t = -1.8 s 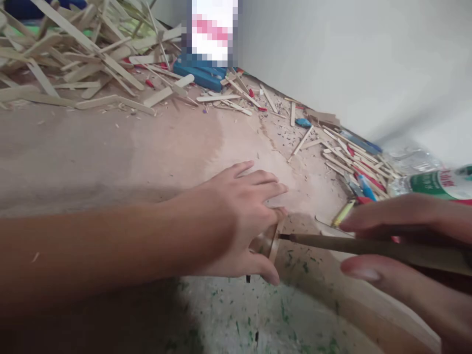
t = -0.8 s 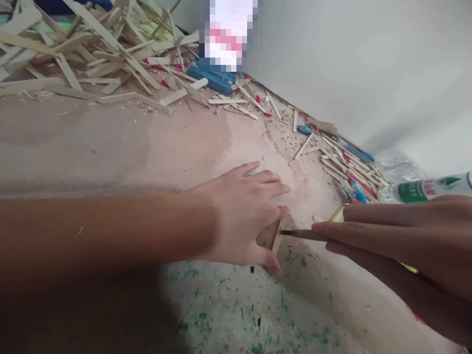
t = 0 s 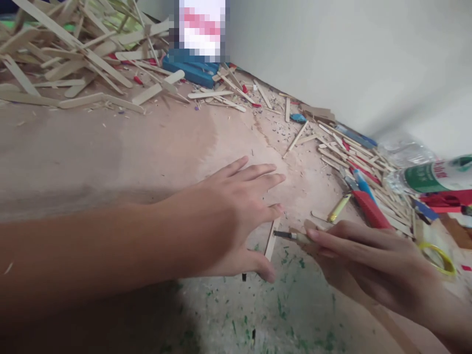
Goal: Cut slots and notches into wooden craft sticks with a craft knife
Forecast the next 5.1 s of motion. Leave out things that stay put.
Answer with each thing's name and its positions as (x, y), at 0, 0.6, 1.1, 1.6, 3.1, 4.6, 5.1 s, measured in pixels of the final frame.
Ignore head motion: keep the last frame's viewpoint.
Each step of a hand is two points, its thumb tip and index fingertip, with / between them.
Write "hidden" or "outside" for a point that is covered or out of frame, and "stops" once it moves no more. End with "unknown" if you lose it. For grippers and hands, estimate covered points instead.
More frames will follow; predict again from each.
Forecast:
craft knife with olive-brown handle: (311, 241) hidden hidden (340, 252) hidden hidden hidden
wooden craft stick: (271, 239) (279, 230) (280, 224) (279, 238) (275, 257) stops
left hand: (273, 274)/(280, 210) (263, 222)/(275, 223) (256, 210)/(254, 234) (256, 210)/(257, 235) (286, 287)/(276, 227) (280, 275)/(262, 240) (281, 274)/(262, 239)

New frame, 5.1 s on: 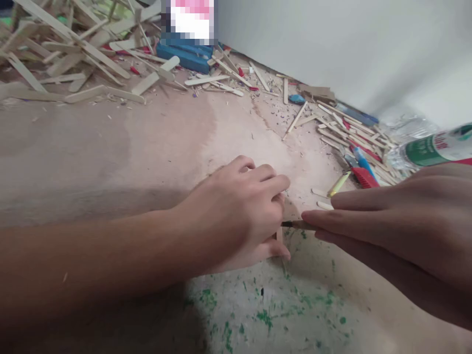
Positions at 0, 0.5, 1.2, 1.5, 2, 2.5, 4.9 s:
craft knife with olive-brown handle: hidden (297, 223) (311, 225) (306, 225) (299, 225) (295, 225) hidden
left hand: (286, 247)/(266, 217) (286, 247)/(265, 217) (278, 252)/(267, 209) (276, 251)/(271, 208) (281, 248)/(269, 215) (288, 246)/(265, 215) (291, 245)/(270, 220)

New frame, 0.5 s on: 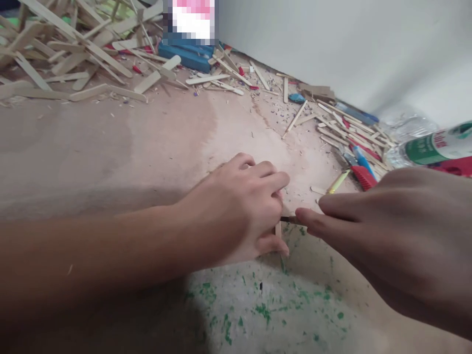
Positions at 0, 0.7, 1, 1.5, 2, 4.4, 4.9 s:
craft knife with olive-brown handle: (296, 220) (310, 222) (305, 222) (298, 222) (294, 222) hidden hidden
left hand: (285, 244)/(264, 214) (277, 249)/(267, 207) (276, 248)/(271, 206) (281, 245)/(269, 213) (287, 243)/(265, 213) (290, 242)/(269, 218) (286, 247)/(270, 211)
right hand: (332, 229)/(311, 240) (338, 224)/(304, 219) unknown

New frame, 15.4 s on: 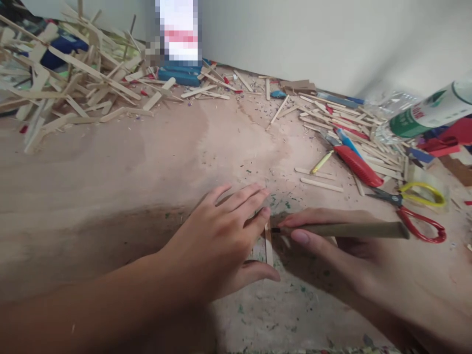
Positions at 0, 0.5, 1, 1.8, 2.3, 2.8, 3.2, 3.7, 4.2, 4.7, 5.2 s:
craft knife with olive-brown handle: hidden hidden (331, 236) (305, 257) (323, 239) (310, 248) (304, 257) (303, 256) (294, 252) (306, 252) (314, 244)
left hand: (280, 266)/(269, 213) (288, 262)/(269, 212) (283, 261)/(266, 215) (279, 266)/(265, 216) (284, 265)/(263, 219) (273, 253)/(261, 219) (276, 253)/(264, 217) (278, 256)/(264, 217) (280, 259)/(265, 216) (272, 250)/(262, 219) (273, 254)/(262, 220)

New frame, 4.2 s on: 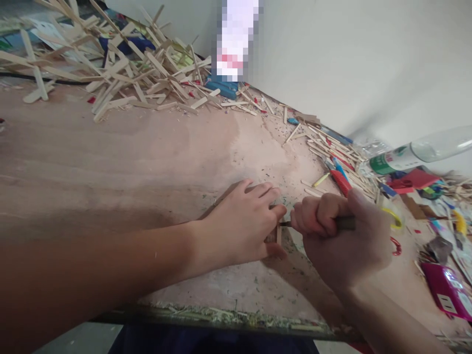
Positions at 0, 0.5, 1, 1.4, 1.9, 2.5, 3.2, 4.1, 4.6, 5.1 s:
craft knife with olive-brown handle: (320, 224) (323, 229) (329, 224) (331, 226) (329, 225) (331, 224) (332, 222) (329, 232) (337, 224) (335, 222)
left hand: (283, 251)/(273, 215) (276, 244)/(270, 218) (277, 248)/(270, 219) (277, 247)/(269, 219) (277, 246)/(270, 219) (279, 248)/(270, 219) (279, 248)/(270, 219) (277, 247)/(270, 219) (278, 256)/(271, 218) (277, 255)/(272, 217)
right hand: (346, 186)/(339, 243) (358, 192)/(344, 239) (370, 190)/(349, 238) (372, 190)/(347, 240) (365, 189)/(348, 240) (366, 189)/(351, 239) (369, 190)/(353, 235) (366, 189)/(344, 245) (363, 183)/(348, 237) (324, 197)/(342, 232)

